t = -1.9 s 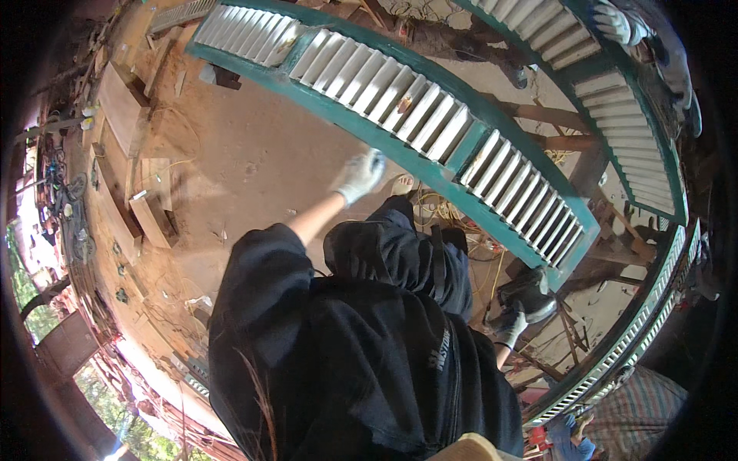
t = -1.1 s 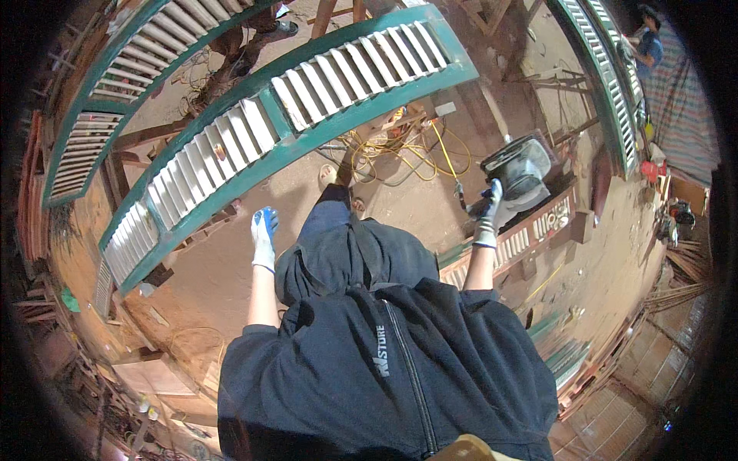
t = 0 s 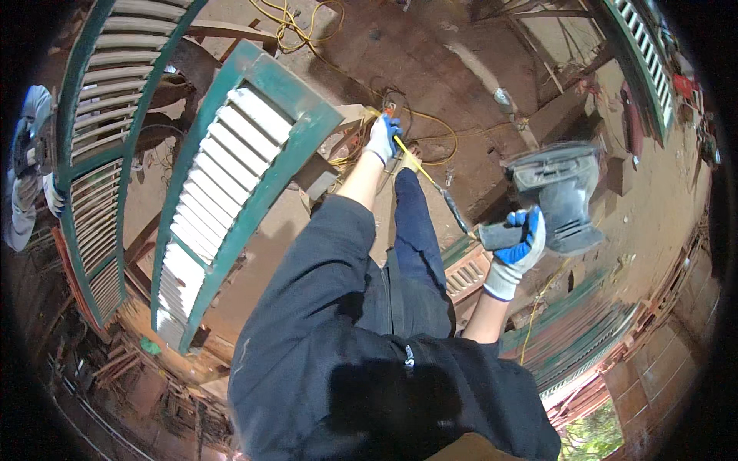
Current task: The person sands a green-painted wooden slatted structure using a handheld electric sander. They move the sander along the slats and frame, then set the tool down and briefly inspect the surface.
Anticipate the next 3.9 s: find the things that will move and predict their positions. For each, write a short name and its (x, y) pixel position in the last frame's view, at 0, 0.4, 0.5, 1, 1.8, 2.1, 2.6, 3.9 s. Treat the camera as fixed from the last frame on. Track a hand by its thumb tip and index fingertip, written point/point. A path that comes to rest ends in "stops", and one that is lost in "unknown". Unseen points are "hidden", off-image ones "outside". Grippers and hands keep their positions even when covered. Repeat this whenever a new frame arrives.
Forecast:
gray electric sander: (558, 196) (544, 198) (540, 193) (503, 195) (471, 254) (364, 285) (330, 292) (314, 340)
yellow power cord: (399, 142) (426, 128) (422, 122) (403, 207) (261, 403) (327, 456) (289, 453) (280, 292)
left hand: (394, 113)/(399, 117) (432, 131)/(424, 127) (426, 125)/(414, 120) (406, 206)/(404, 210) (260, 405)/(265, 405) (284, 442)/(288, 439) outside/(293, 457) (249, 325)/(253, 315)
right hand: (536, 215)/(525, 214) (529, 221)/(528, 213) (524, 219)/(524, 209) (488, 226)/(491, 216) (468, 274)/(466, 259) (379, 306)/(371, 292) (351, 317)/(350, 292) (336, 353)/(353, 340)

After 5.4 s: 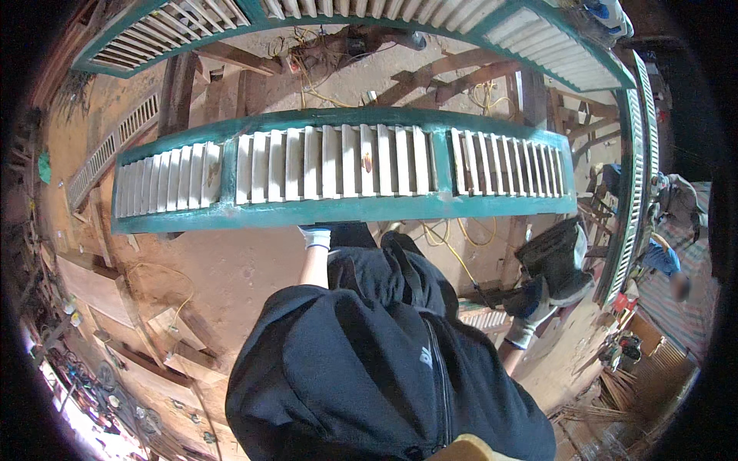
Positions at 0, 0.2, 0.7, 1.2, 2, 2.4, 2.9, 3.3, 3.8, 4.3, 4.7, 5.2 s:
gray electric sander: (556, 262) (561, 259) (554, 279) (557, 270) (576, 183) (537, 161) (526, 152) (595, 166) (534, 157) (568, 167) (576, 168) (491, 157)
green shutter with white slats: (357, 165) (352, 168) (346, 183) (385, 156) (379, 157) (446, 170) (427, 161) (412, 160) (424, 163) (438, 165) (429, 164) (417, 164)
left hand: (310, 209)/(316, 199) (318, 212)/(315, 205) (282, 214)/(267, 202) (260, 145)/(267, 153) (268, 140)/(278, 152) (415, 223)/(420, 191) (361, 178)/(372, 135) (363, 178)/(375, 136) (368, 179)/(379, 138) (366, 182)/(375, 146) (365, 182)/(374, 146) (373, 178)/(371, 147)
right hand: (541, 280)/(542, 278) (545, 276)/(547, 276) (537, 290)/(549, 293) (537, 282)/(541, 283) (577, 200)/(581, 189) (539, 197)/(549, 145) (530, 188)/(538, 150) (601, 175)/(599, 170) (537, 201)/(545, 166) (568, 194)/(571, 185) (577, 189)/(578, 185) (501, 199)/(512, 154)

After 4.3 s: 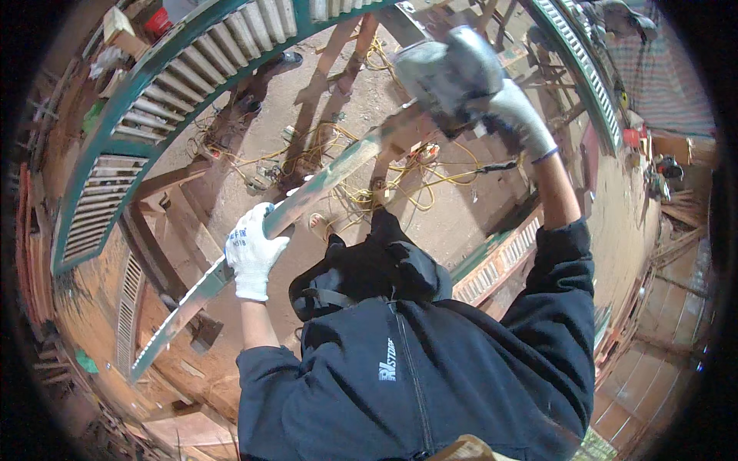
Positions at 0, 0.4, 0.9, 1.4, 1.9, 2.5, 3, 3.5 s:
gray electric sander: (450, 78) (460, 72) (344, 147) (387, 95) (349, 145) (527, 43) (508, 42) (516, 40)
green shutter with white slats: (325, 181) (317, 186) (307, 195) (302, 200) (309, 193) (371, 141) (386, 130) (382, 135)
left hand: (283, 238)/(268, 206) (283, 238)/(268, 207) (285, 231)/(267, 209) (287, 236)/(270, 211) (286, 232)/(265, 210) (385, 171)/(363, 122) (389, 159)/(378, 118) (391, 156)/(380, 122)
right hand: (468, 104)/(469, 91) (476, 91)/(478, 85) (383, 175)/(368, 124) (412, 123)/(410, 98) (383, 171)/(376, 134) (537, 51)/(535, 45) (526, 60)/(524, 56) (530, 54)/(529, 50)

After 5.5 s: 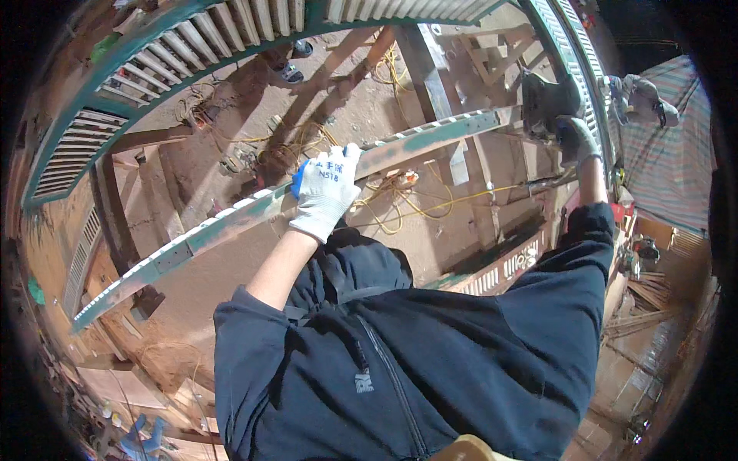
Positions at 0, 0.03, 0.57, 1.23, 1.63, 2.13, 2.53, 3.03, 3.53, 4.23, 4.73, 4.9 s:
gray electric sander: (550, 104) (551, 101) (542, 87) (535, 78) (532, 67) (530, 66) (530, 70) (533, 70) (542, 71) (546, 108) (541, 106) (545, 99)
right hand: (556, 115)/(554, 119) (557, 110)/(553, 115) (551, 98)/(550, 101) (545, 88)/(545, 93) (543, 80)/(542, 82) (539, 81)/(541, 80) (539, 88)/(543, 86) (539, 90)/(542, 86) (548, 85)/(550, 86) (553, 122)/(553, 125) (552, 118)/(550, 117) (553, 107)/(551, 111)

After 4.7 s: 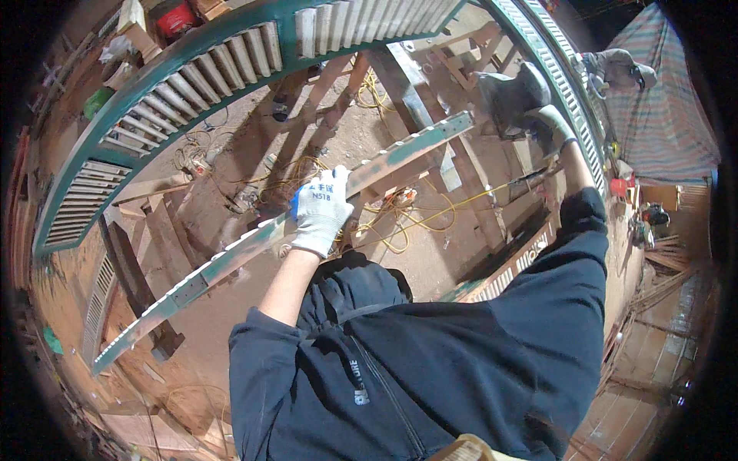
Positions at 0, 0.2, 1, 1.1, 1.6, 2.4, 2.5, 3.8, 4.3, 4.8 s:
gray electric sander: (513, 99) (516, 92) (451, 141) (421, 160) (203, 278) (322, 204) (286, 225) (382, 177) (196, 300) (337, 193)
green shutter with white slats: (332, 191) (331, 189) (279, 230) (268, 238) (269, 228) stops
left hand: (346, 203)/(340, 173) (347, 202)/(341, 174) (222, 292)/(188, 263) (208, 296)/(172, 273) (188, 275)/(183, 251) (321, 175)/(317, 165) (273, 208)/(273, 197) (393, 141)/(388, 130) (157, 300)/(164, 277) (314, 164)/(304, 140)
right hand: (526, 108)/(524, 109) (525, 98)/(524, 102) (475, 169)/(472, 152) (452, 187)/(449, 164) (239, 276)/(222, 243) (327, 219)/(319, 165) (294, 246)/(280, 194) (382, 184)/(385, 133) (209, 308)/(193, 277) (351, 205)/(316, 163)

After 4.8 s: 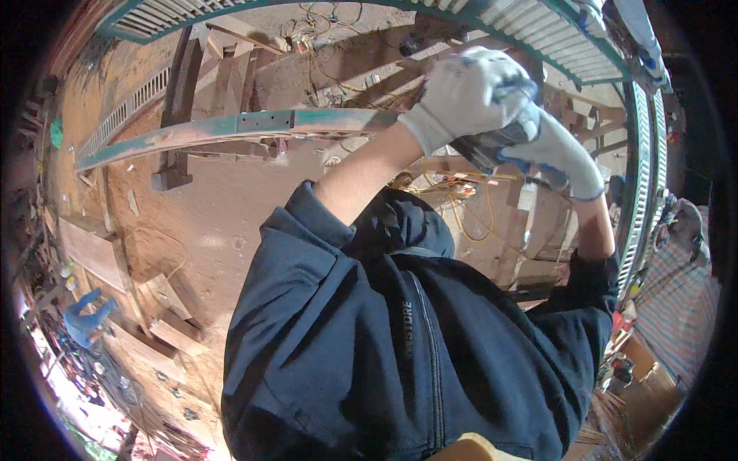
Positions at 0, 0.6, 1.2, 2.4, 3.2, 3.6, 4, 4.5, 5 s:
gray electric sander: (502, 129) (502, 130) (512, 145) (486, 113) (508, 150) (504, 155) (510, 164) (288, 97) (472, 124)
green shutter with white slats: (369, 122) (347, 125) (353, 127) (346, 121) (342, 121) (341, 118) (339, 117) (415, 114) (415, 114)
left hand: (514, 92)/(516, 71) (313, 140)/(314, 103) (316, 138)/(314, 108) (311, 140)/(310, 102) (312, 138)/(311, 100) (314, 136)/(312, 100) (318, 134)/(315, 102) (240, 76)/(262, 48) (474, 89)/(484, 81)
right hand: (498, 147)/(491, 95) (509, 163)/(518, 136) (529, 176)/(534, 142) (522, 148)/(512, 93) (540, 186)/(539, 139) (537, 191)/(532, 143) (535, 199)/(537, 149) (329, 137)/(335, 98) (472, 162)/(474, 122)

